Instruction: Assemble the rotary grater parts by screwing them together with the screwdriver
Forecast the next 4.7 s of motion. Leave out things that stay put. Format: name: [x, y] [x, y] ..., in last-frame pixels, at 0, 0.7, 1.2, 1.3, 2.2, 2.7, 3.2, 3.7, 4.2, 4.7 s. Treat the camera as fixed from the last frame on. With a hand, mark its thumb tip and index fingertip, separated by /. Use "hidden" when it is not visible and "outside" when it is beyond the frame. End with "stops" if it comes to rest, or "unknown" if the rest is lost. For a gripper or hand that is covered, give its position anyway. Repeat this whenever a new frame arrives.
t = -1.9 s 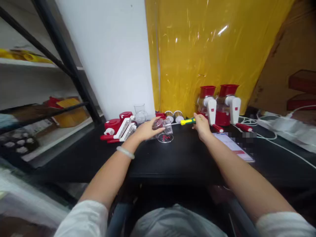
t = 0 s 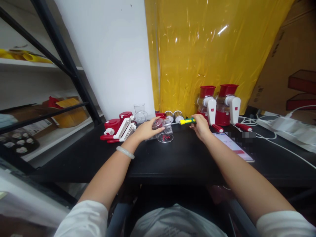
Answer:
right hand: [192, 116]/[194, 117] [194, 112]/[195, 118] [194, 114]/[194, 116] [198, 110]/[194, 116] [195, 112]/[194, 117] [193, 116]/[194, 116] [193, 112]/[195, 118] [194, 116]/[194, 116] stops

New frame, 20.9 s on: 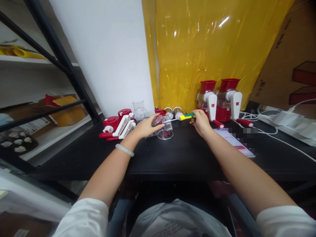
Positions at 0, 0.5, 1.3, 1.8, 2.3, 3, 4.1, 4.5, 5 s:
clear plastic grater housing: [161, 126] [161, 125] [161, 126] [161, 126] [162, 126] [162, 126] [155, 115] [154, 110] [155, 113]
left hand: [164, 126]/[160, 114] [164, 126]/[160, 114] [164, 126]/[160, 114] [164, 126]/[160, 114] [164, 126]/[160, 113] [164, 126]/[160, 114] [161, 123]/[157, 105] [155, 119]/[162, 109] [158, 121]/[161, 107]

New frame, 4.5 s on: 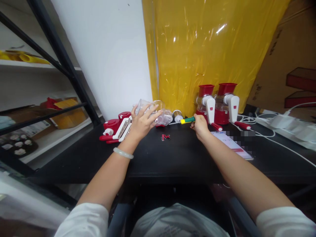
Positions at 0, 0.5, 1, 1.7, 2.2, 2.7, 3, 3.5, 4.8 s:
clear plastic grater housing: [154, 114] [155, 117] [157, 119] [159, 122] [160, 123] [162, 126] stops
left hand: [155, 122]/[162, 113] [158, 124]/[161, 111] [163, 126]/[156, 111] [163, 127]/[156, 112] [164, 127]/[157, 113] [165, 126]/[157, 116] [165, 127]/[158, 118] stops
right hand: [193, 114]/[195, 118] [195, 113]/[196, 117] [196, 111]/[196, 116] [196, 113]/[195, 114] [195, 111]/[195, 114] [198, 109]/[195, 115] [196, 113]/[195, 115] [194, 111]/[193, 117] [194, 112]/[192, 117]

